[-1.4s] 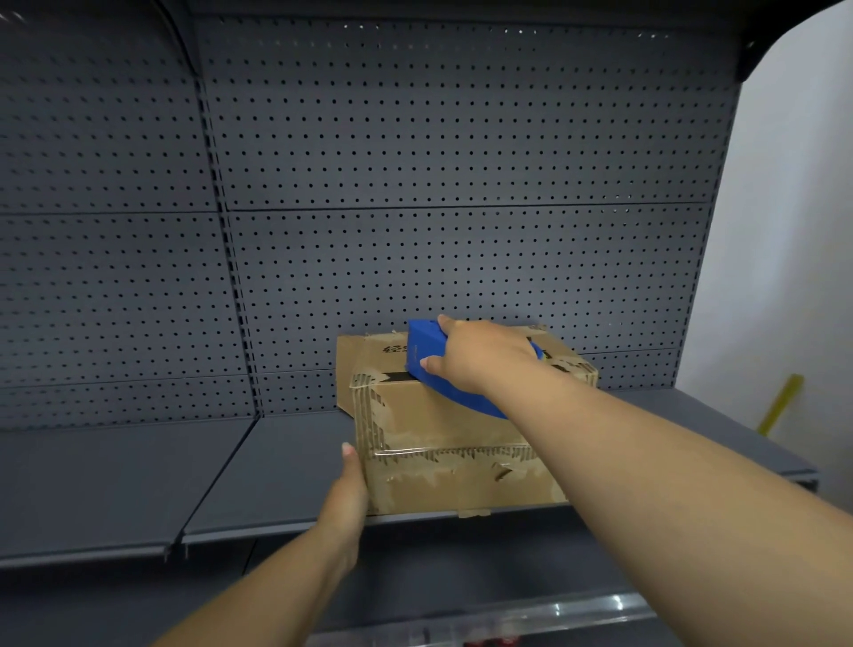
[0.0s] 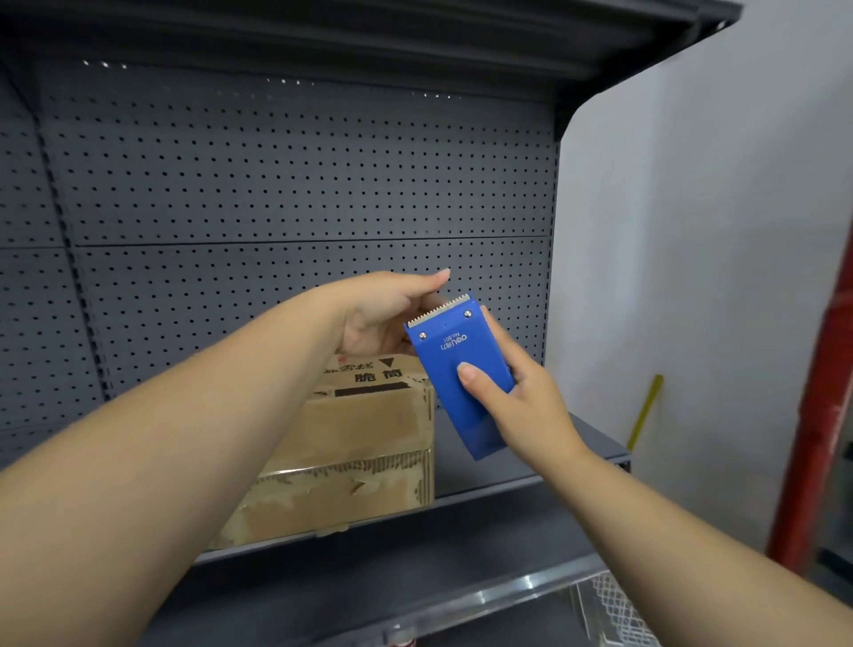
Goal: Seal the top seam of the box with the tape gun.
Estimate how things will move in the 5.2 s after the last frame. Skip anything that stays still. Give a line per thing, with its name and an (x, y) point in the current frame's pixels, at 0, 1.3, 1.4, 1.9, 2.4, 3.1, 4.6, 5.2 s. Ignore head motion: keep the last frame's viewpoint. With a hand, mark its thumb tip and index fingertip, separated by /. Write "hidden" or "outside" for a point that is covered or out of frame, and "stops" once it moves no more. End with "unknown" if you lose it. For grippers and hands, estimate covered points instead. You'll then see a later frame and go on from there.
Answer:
blue tape dispenser: (464, 379) (414, 365) (406, 364) (408, 354) (484, 350) (566, 382) (448, 510) (445, 501)
left hand: (453, 279)/(461, 325) (419, 303)/(411, 325) (415, 306)/(406, 330) (418, 301)/(411, 323) (484, 252)/(463, 276) (535, 214)/(533, 248) (444, 346)/(436, 352) (431, 368)/(427, 359)
right hand: (457, 365)/(474, 307) (408, 371)/(439, 293) (407, 372)/(433, 293) (407, 374)/(445, 280) (474, 356)/(520, 276) (564, 351)/(583, 292) (436, 470)/(466, 446) (431, 465)/(451, 450)

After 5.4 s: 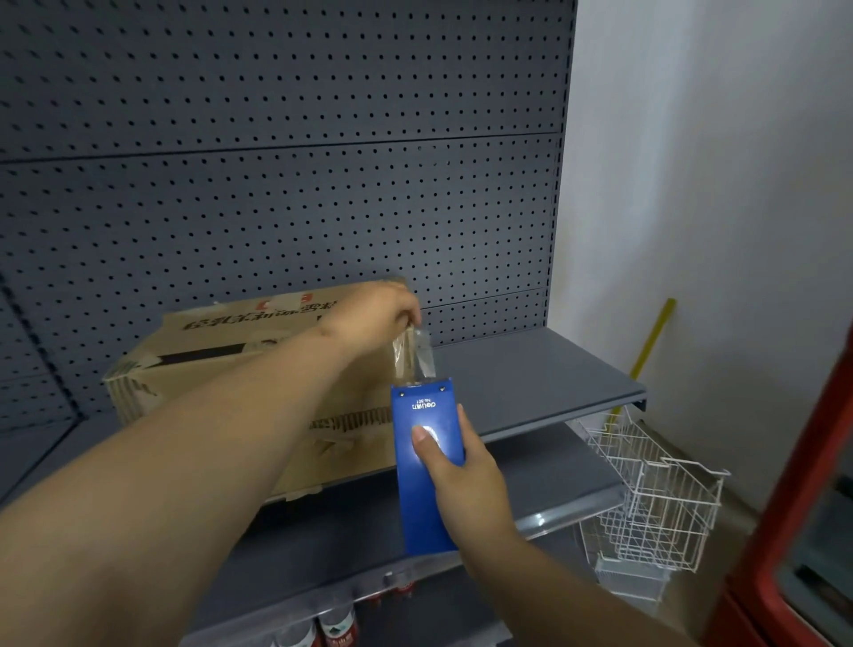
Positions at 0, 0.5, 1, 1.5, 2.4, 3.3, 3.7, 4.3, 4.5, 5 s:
blue tape dispenser: (429, 466) (437, 427) (428, 392) (420, 386) (426, 411) (445, 433) (456, 460) (457, 458) (460, 456) (461, 448)
brown cardboard box: (273, 394) (286, 389) (277, 356) (276, 348) (277, 343) (273, 339) (272, 341) (272, 342) (272, 342) (269, 336)
left hand: (399, 309)/(415, 318) (410, 298)/(396, 312) (394, 254)/(378, 270) (395, 259)/(391, 266) (399, 275)/(385, 273) (396, 312)/(377, 310) (367, 324)/(393, 317) (407, 358)/(379, 328) (409, 356)/(389, 355) (372, 389)/(386, 336)
right hand: (410, 426)/(437, 401) (427, 386)/(437, 362) (421, 350)/(410, 349) (411, 342)/(401, 348) (418, 365)/(407, 374) (435, 389)/(423, 396) (445, 413)/(433, 426) (444, 409)/(434, 423) (447, 408)/(436, 420) (449, 401)/(437, 410)

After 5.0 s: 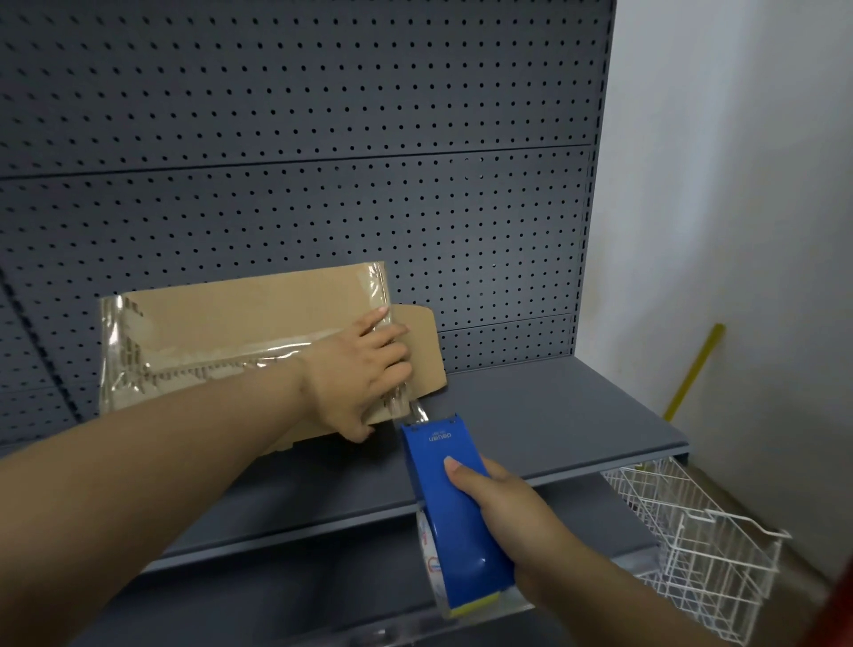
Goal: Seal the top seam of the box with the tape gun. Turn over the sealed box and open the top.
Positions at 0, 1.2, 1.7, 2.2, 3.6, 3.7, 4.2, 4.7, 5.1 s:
blue tape dispenser: (456, 516) (428, 462) (429, 466) (521, 389) (548, 397) stops
brown cardboard box: (260, 363) (267, 353) (264, 357) (265, 356) (271, 364) (271, 367) (277, 414) (255, 433) (250, 434)
left hand: (363, 430)/(385, 369) (426, 334)/(425, 332) (432, 337)/(426, 337) (437, 357)/(443, 348) (426, 406)/(444, 341) (427, 412)/(445, 345) (339, 413)/(377, 388) (98, 366)/(100, 366) (128, 374)/(131, 399)
right hand: (444, 456)/(431, 465) (447, 404)/(439, 380) (427, 406)/(424, 393) (517, 340)/(533, 326) (544, 406)/(536, 362) (541, 394)/(542, 352) (368, 288)/(381, 302) (353, 341)/(377, 329) (344, 343)/(366, 338)

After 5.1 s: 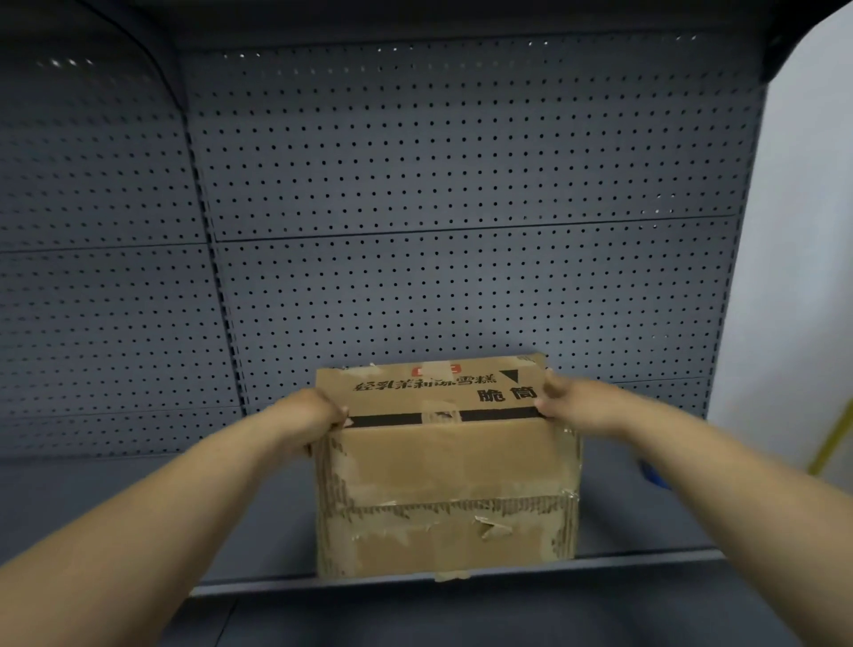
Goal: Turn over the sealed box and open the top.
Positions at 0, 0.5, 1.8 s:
brown cardboard box: (446, 467) (444, 452) (436, 425)
left hand: (349, 403)/(347, 424) (350, 374)/(364, 400) (313, 373)/(318, 385)
right hand: (536, 392)/(543, 389) (523, 348)/(519, 376) (539, 365)/(553, 375)

